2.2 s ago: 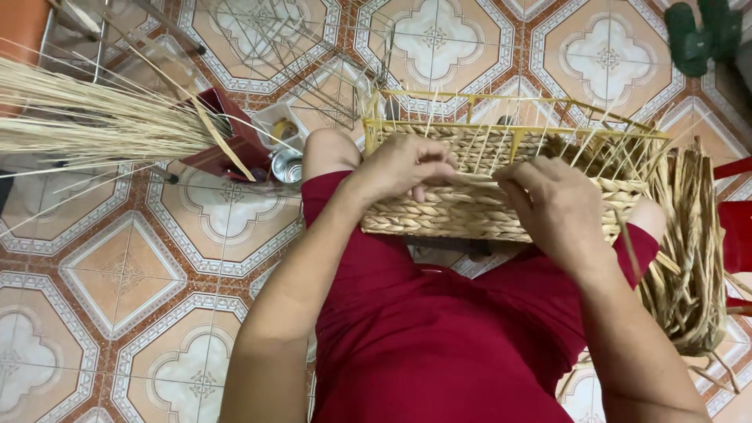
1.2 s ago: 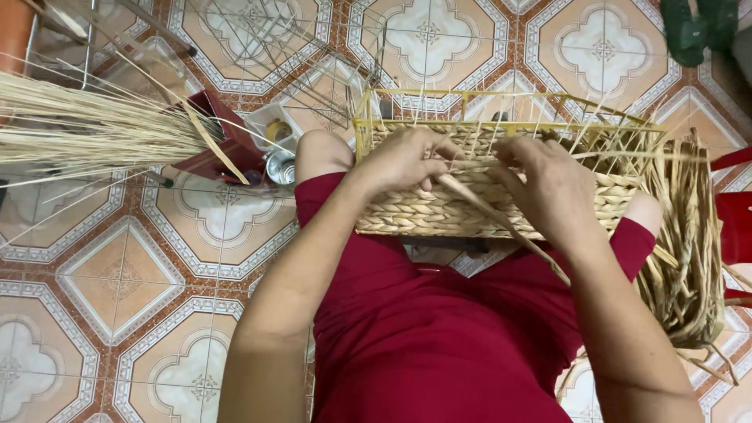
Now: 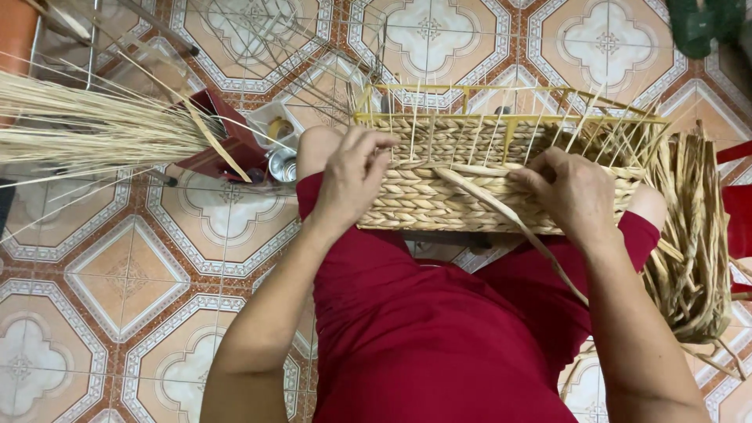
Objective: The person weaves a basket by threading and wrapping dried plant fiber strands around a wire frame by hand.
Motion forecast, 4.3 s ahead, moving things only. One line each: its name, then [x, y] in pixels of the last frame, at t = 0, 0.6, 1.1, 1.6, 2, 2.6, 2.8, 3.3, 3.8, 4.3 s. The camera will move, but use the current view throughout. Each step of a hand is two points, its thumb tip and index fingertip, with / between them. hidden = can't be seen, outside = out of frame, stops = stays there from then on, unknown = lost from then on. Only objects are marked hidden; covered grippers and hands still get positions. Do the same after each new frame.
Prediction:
woven basket on yellow wire frame: [499, 167] [477, 169] [473, 165] [490, 163] [490, 163] [490, 163] [490, 163] [496, 164] stops
twisted dried fiber strand: hidden hidden hidden outside [502, 223] [495, 239] [532, 243] [520, 231] [468, 200] [454, 187]
thick dried fiber strand: [517, 223] [517, 223] [517, 223] [517, 223] [517, 223] [517, 223] [517, 223] [466, 190] hidden hidden
left hand: [389, 158]/[394, 151] [352, 161]/[351, 154] [347, 159]/[352, 153] [437, 203]/[441, 192] [523, 253]/[537, 245] [509, 252]/[511, 263] [496, 247]/[499, 234] [445, 170]/[443, 155] [437, 185]/[435, 179] [443, 158]/[435, 152]
right hand: [513, 176]/[537, 174] [751, 168]/[743, 168] [694, 229]/[710, 231] outside [532, 303]/[527, 286] [481, 206]/[474, 192] [504, 188]/[492, 181] [481, 178]/[483, 171] [462, 177]/[465, 156] [459, 174]/[470, 163]

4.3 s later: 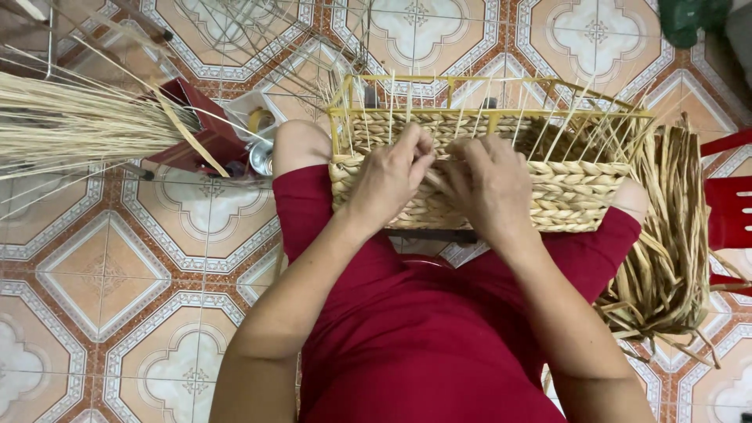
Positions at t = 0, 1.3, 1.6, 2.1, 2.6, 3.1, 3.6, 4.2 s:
twisted dried fiber strand: [441, 182] [501, 225] [516, 234] [479, 211] [525, 198] [594, 136] [607, 150] [554, 247]
thick dried fiber strand: hidden [596, 186] [503, 169] [587, 181] [587, 184] [653, 200] [495, 224] [515, 176]
left hand: [430, 153]/[422, 146] [449, 156]/[445, 162] [455, 158]/[460, 156] [430, 162]/[412, 144] [446, 163]/[454, 142] [456, 158]/[452, 145] [469, 152]/[469, 151] [468, 145]/[473, 142]
right hand: [446, 170]/[457, 158] [491, 175]/[482, 171] [524, 176]/[534, 159] [477, 230]/[503, 195] [525, 208]/[525, 192] [492, 169]/[495, 167] [526, 170]/[519, 169] [519, 183]/[527, 180]

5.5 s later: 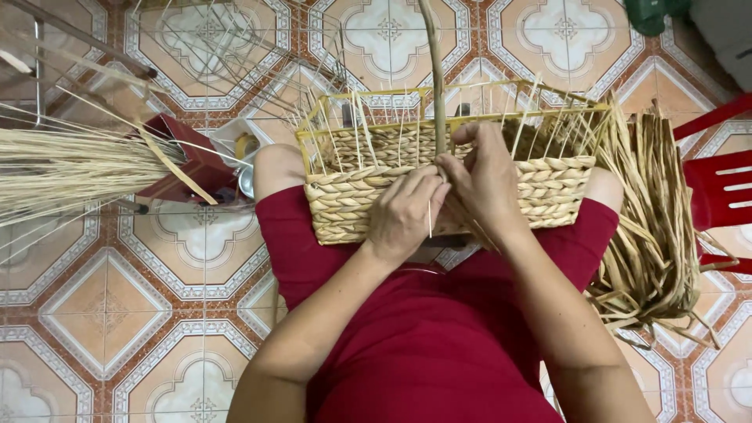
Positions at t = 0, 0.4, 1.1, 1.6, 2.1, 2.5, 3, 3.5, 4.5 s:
twisted dried fiber strand: [476, 229] [488, 231] [488, 231] [488, 231] [488, 231] [488, 231] [509, 237] [590, 169] [577, 184]
thick dried fiber strand: [437, 82] [384, 97] [428, 124] [491, 141] [589, 196] [575, 225] [571, 206] [522, 197] [473, 193]
left hand: [448, 187]/[441, 180] [454, 156]/[446, 162] [450, 166]/[453, 160] [314, 172]/[304, 159] [310, 169]/[316, 162] [300, 172]/[309, 169] [321, 157]/[314, 138] [462, 178]/[470, 168] [467, 165]/[463, 163]
right hand: [446, 157]/[461, 137] [467, 143]/[459, 134] [484, 164]/[481, 155] [513, 153]/[502, 150] [584, 180]/[575, 179] [587, 209]/[569, 199] [488, 256]/[482, 237] [555, 180]/[558, 165] [498, 205]/[493, 195]

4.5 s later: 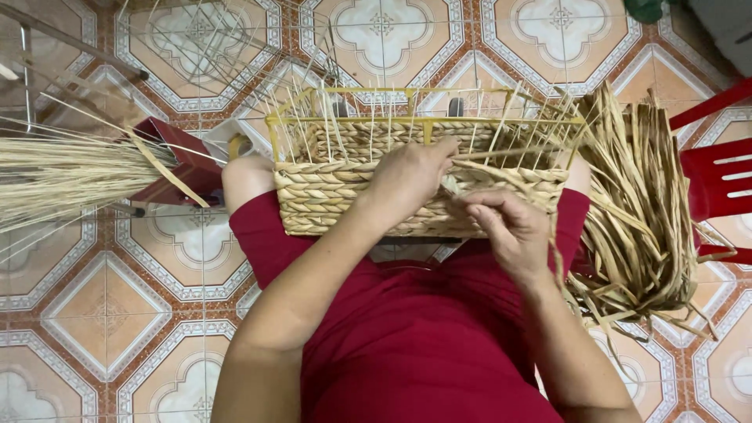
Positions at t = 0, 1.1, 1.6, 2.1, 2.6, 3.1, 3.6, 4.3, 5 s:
twisted dried fiber strand: [517, 179] [490, 179] [478, 190] [503, 198] [498, 203] [522, 200] [556, 162] [536, 165] [518, 169]
thick dried fiber strand: [456, 190] [599, 161] [510, 83] [523, 179] [563, 176] [608, 201] [496, 185] [492, 201] [497, 213]
left hand: [450, 162]/[446, 161] [469, 178]/[463, 177] [461, 158]/[456, 156] [478, 169]/[480, 163] [460, 168]/[453, 142] [478, 163]/[480, 169] [475, 161]/[468, 158] [481, 164]/[482, 162] [464, 161]/[468, 142]
right hand: [479, 202]/[474, 192] [501, 179]/[501, 167] [482, 176]/[477, 169] [533, 184]/[550, 172] [490, 226]/[510, 198] [577, 225]/[550, 210] [522, 190]/[522, 186] [509, 194]/[519, 171] [520, 208]/[498, 197]

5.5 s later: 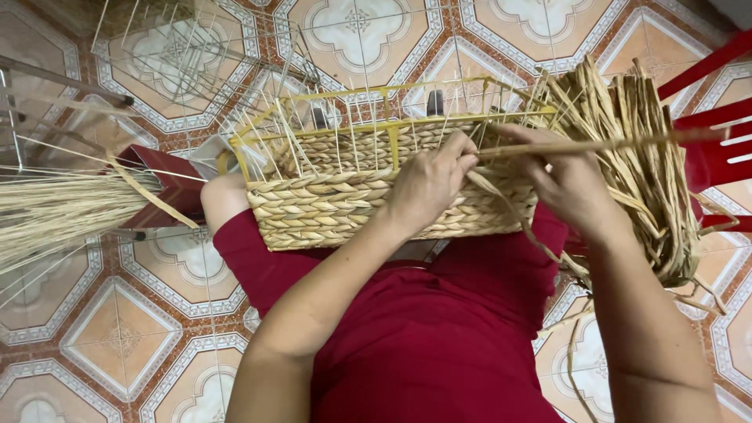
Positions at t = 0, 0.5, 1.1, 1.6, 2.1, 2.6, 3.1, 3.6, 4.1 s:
twisted dried fiber strand: [523, 223] [501, 233] [505, 235] [507, 184] [542, 138] [559, 208] [519, 169] [520, 160] [575, 247]
thick dried fiber strand: [587, 146] [578, 133] [522, 164] [544, 160] [534, 171] [524, 184] [513, 196] [535, 212] [581, 171]
left hand: [473, 161]/[467, 158] [471, 149]/[470, 153] [460, 148]/[461, 140] [476, 170]/[485, 153] [477, 155]/[470, 150] [475, 157]/[480, 145] [490, 158]/[492, 151] [473, 149]/[474, 138] [505, 166]/[501, 160]
right hand: [515, 157]/[502, 133] [502, 166]/[508, 148] [533, 175]/[549, 167] [517, 193]/[518, 179] [515, 164]/[510, 143] [537, 142]/[539, 140] [518, 188]/[542, 151] [537, 166]/[551, 161] [550, 168]/[537, 141]

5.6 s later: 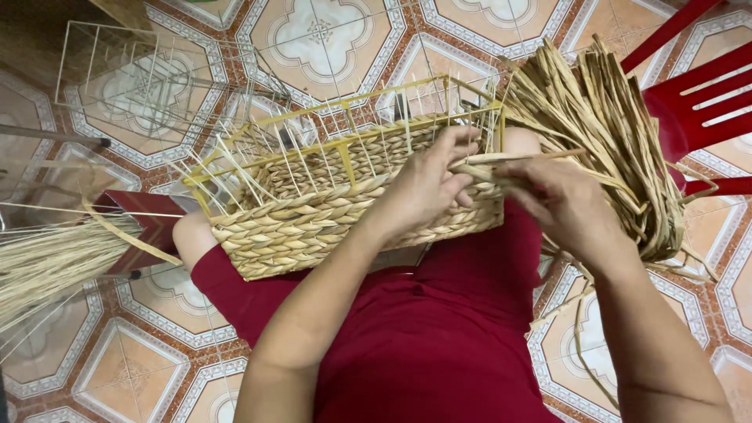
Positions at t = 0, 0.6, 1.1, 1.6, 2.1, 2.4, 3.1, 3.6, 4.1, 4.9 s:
twisted dried fiber strand: [488, 174] [548, 201] [523, 164] [512, 158] [522, 177] [527, 184] [540, 202] [587, 219] [573, 225] [544, 246]
thick dried fiber strand: [529, 156] [522, 184] [517, 203] [526, 199] [515, 164] [517, 110] [524, 141] [527, 155] [535, 143] hidden
left hand: [466, 168]/[470, 127] [468, 164]/[469, 153] [482, 148]/[485, 141] [490, 146]/[494, 149] [487, 167]/[494, 124] [506, 177]/[492, 169] [493, 148]/[488, 149] [486, 136]/[493, 139] [488, 177]/[524, 146] [595, 166]/[593, 104]
right hand: [504, 191]/[501, 173] [495, 149]/[497, 134] [510, 167]/[520, 147] [514, 157]/[522, 156] [531, 192]/[544, 180] [511, 138]/[514, 130] [503, 123]/[499, 113] [553, 146]/[552, 147] [624, 139]/[617, 130] [618, 188]/[619, 176]

